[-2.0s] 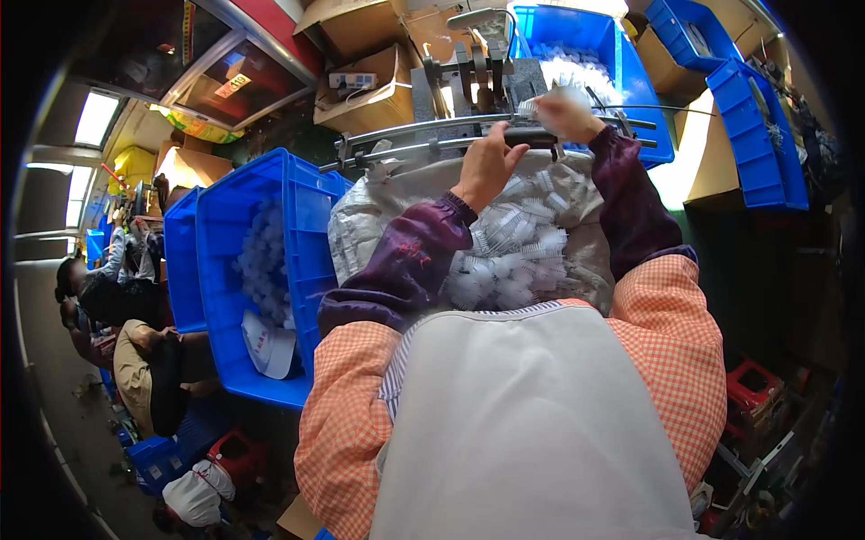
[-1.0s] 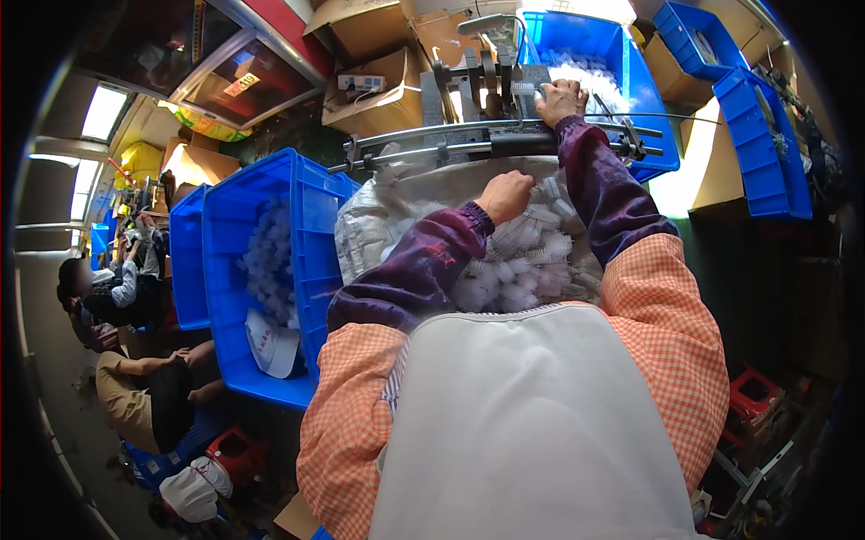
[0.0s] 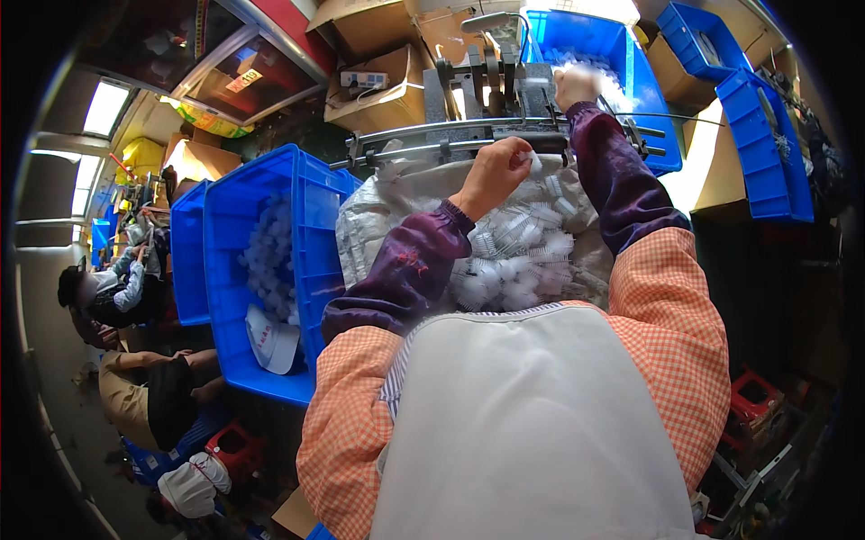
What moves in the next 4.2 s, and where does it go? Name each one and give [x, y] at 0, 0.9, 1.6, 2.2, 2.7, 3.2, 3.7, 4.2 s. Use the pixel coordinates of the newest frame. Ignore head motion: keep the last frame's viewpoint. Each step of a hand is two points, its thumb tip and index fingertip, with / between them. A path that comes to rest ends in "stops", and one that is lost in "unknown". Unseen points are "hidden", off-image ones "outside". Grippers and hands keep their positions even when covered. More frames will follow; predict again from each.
small white bristle brush: [532, 162] [524, 89] [527, 87] [512, 87] [573, 76] hidden hidden hidden
small white bristle brush: hidden hidden [521, 200] [516, 166] [527, 144] [531, 91] [523, 85] [515, 88]
sliding metal machine carriage with black sleeve: [538, 128] [538, 128] [528, 129] [510, 129] [533, 129] [533, 129] [533, 129] [515, 130]
left hand: [529, 162]/[528, 150] [536, 228]/[524, 224] [534, 204]/[531, 197] [515, 161]/[515, 157] [516, 146]/[514, 145] [497, 227]/[484, 199] [477, 232]/[476, 229] [484, 204]/[489, 199]
right hand: [561, 84]/[561, 78] [528, 88]/[531, 83] [539, 98]/[546, 89] [526, 97]/[530, 90] [586, 78]/[598, 62] [535, 90]/[535, 82] [527, 88]/[526, 82] [525, 98]/[533, 91]

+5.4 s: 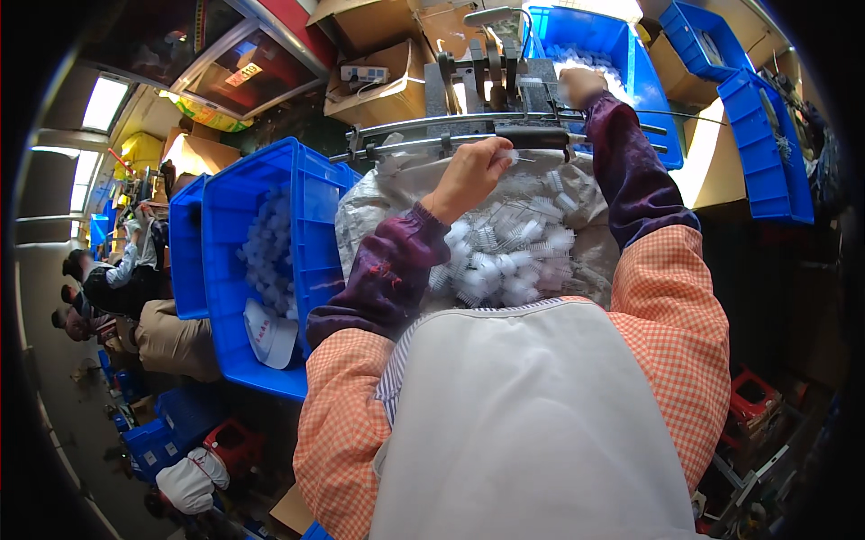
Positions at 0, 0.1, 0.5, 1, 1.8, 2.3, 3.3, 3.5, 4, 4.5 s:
small white bristle brush: [508, 157] [509, 158] [513, 151] [530, 87] [526, 82] [522, 83] [588, 71] hidden hidden hidden
small white bristle brush: hidden hidden hidden hidden hidden hidden [512, 174] [519, 165] [528, 84] [524, 81]
left hand: [508, 161]/[509, 147] [510, 163]/[509, 148] [512, 157]/[512, 143] [473, 253]/[467, 221] [473, 216]/[474, 209] [484, 190]/[488, 176] [506, 179]/[499, 166] [508, 173]/[505, 158] [499, 199]/[497, 185] [493, 204]/[495, 191]
right hand: [568, 84]/[563, 80] [575, 83]/[574, 82] [559, 117]/[546, 98] [537, 84]/[535, 78] [534, 83]/[532, 77] [532, 92]/[540, 86] [603, 79]/[609, 70] [539, 147]/[523, 127] [536, 84]/[536, 79] [530, 82]/[532, 76]

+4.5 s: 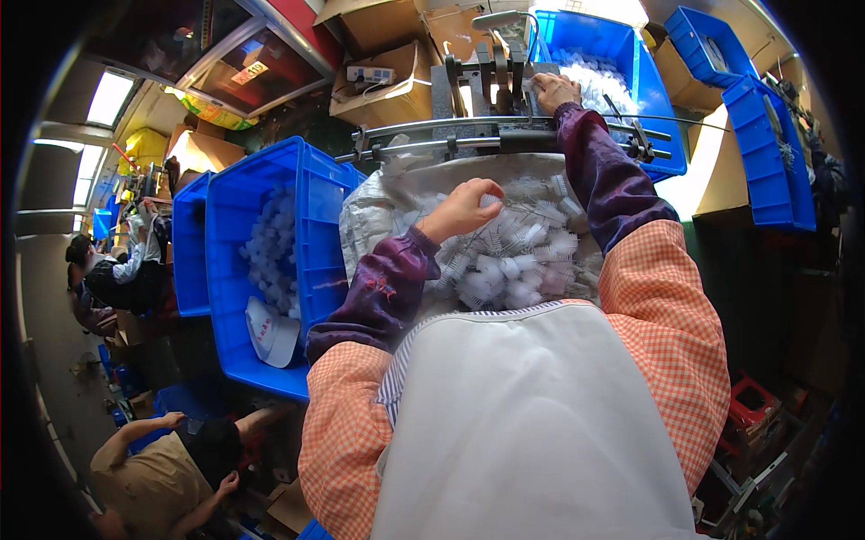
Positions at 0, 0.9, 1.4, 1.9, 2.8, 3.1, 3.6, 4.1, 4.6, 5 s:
small white bristle brush: [489, 202] [486, 179] [508, 159] [530, 88] [526, 84] [532, 85] [505, 86] hidden hidden hidden
small white bristle brush: hidden hidden hidden hidden hidden [493, 190] [495, 174] [511, 164] [539, 97] [530, 89]
sliding metal machine carriage with black sleeve: [534, 128] [525, 129] [535, 127] [535, 127] [535, 127] [532, 127] [501, 128] [536, 128] stops
left hand: [497, 208]/[499, 195] [485, 181]/[484, 170] [504, 161]/[505, 147] [506, 221]/[502, 208] [494, 206]/[494, 195] [498, 194]/[501, 185] [497, 172]/[496, 166] [505, 160]/[502, 156] [487, 173]/[469, 169] [467, 207]/[455, 209]
right hand: [534, 86]/[537, 80] [540, 95]/[544, 89] [575, 93]/[574, 76] [538, 88]/[536, 83] [533, 85]/[534, 80] [543, 95]/[550, 88] [518, 96]/[524, 89] [580, 85]/[582, 77] [538, 101]/[538, 98] [534, 88]/[536, 83]

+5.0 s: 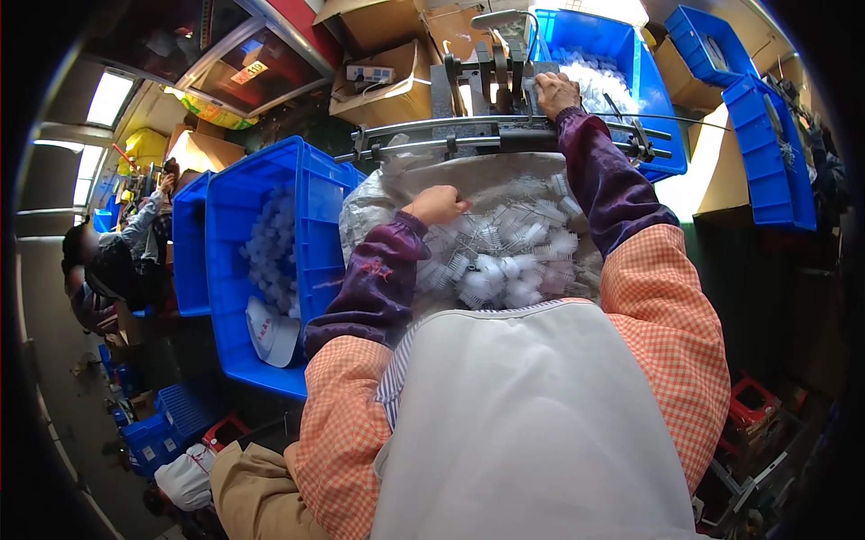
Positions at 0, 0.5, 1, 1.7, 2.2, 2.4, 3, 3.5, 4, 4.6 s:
small white bristle brush: [531, 88] [530, 85] [535, 86] [513, 86] [553, 85] hidden hidden hidden hidden hidden
small white bristle brush: hidden hidden hidden hidden [461, 191] [473, 180] [506, 147] [531, 88] [536, 85] [500, 84]
sliding metal machine carriage with black sleeve: [534, 127] [534, 127] [535, 127] [508, 128] [537, 127] [537, 127] [537, 127] [537, 127] [536, 126] [489, 128]
left hand: [468, 206]/[455, 207] [462, 208]/[460, 207] [453, 214]/[442, 208] [438, 209]/[438, 202] [461, 199]/[469, 189] [479, 198]/[486, 189] [497, 185]/[491, 160] [489, 193]/[497, 185] [488, 195]/[496, 183] [506, 187]/[511, 170]
right hand: [535, 86]/[536, 81] [532, 85]/[534, 81] [546, 91]/[551, 83] [526, 93]/[530, 87] [559, 89]/[555, 78] [574, 81]/[570, 76] [524, 153]/[511, 138] [541, 87]/[537, 81] [546, 90]/[551, 82] [514, 94]/[519, 87]

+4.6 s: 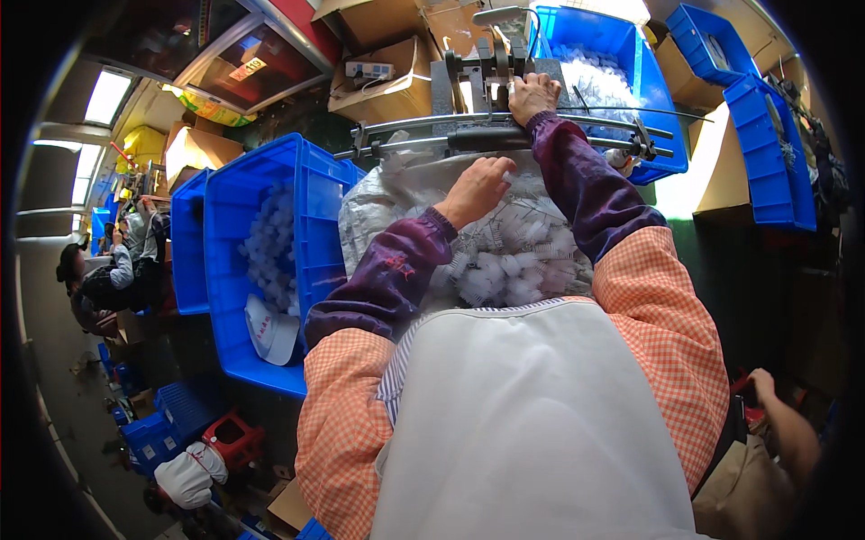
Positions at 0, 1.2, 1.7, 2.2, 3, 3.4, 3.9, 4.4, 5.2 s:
small white bristle brush: [510, 175] [532, 96] [530, 85] [531, 83] [531, 105] [521, 133] [536, 87] stops
sliding metal machine carriage with black sleeve: [489, 126] [535, 125] stops
left hand: [506, 185]/[511, 168] [493, 163]/[483, 154] [475, 211]/[469, 208] [477, 204]/[471, 201] [498, 151]/[493, 156] [517, 140]/[513, 134] [525, 158]/[508, 146] stops
right hand: [514, 91]/[519, 84] [535, 104]/[533, 95] [535, 82]/[535, 78] [533, 83]/[533, 78] [535, 112]/[536, 100] [532, 143]/[520, 133] [541, 85]/[540, 82] [546, 87]/[539, 80] [540, 82]/[537, 77]

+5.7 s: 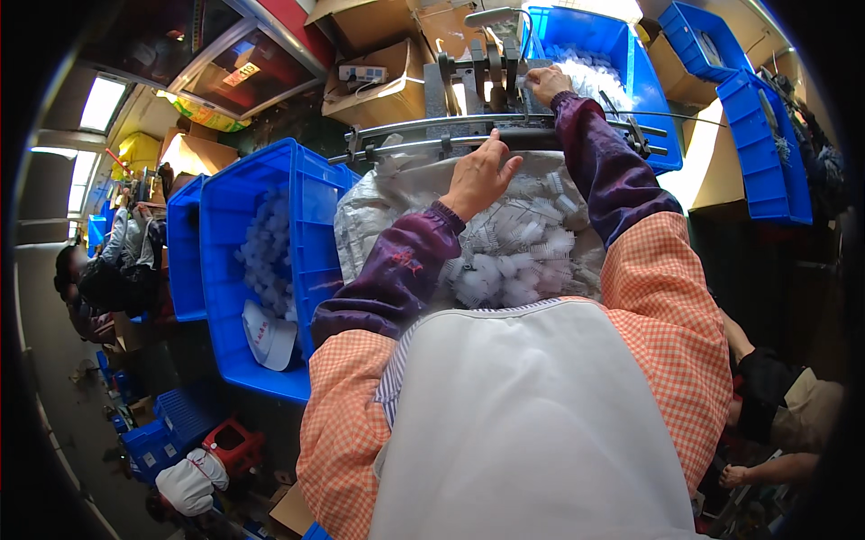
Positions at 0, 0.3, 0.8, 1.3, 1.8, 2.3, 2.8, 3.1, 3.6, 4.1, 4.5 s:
small white bristle brush: [523, 82] [527, 83] [502, 83] [525, 83] [538, 79] [591, 50] hidden hidden hidden hidden hidden
small white bristle brush: hidden hidden hidden [453, 200] [459, 181] [481, 181] [538, 90] [524, 84] stops
sliding metal machine carriage with black sleeve: [528, 126] [529, 125] [501, 127] [524, 126] [531, 126] stops
left hand: [517, 161]/[503, 155] [510, 165]/[496, 153] [471, 207]/[464, 207] [451, 205]/[451, 194] [452, 181]/[454, 169] [475, 177]/[474, 170] [471, 187]/[455, 179] [460, 213]/[447, 205] [458, 214]/[446, 206] [458, 214]/[447, 206] [454, 214]/[440, 204]
right hand: [527, 82]/[528, 76] [535, 85]/[539, 81] [514, 92]/[522, 87] [539, 91]/[541, 85] [555, 83]/[549, 81] [596, 68]/[600, 57] [539, 95]/[536, 90] [530, 84]/[530, 79] [527, 83]/[529, 79] [524, 84]/[525, 78] [536, 86]/[540, 79]

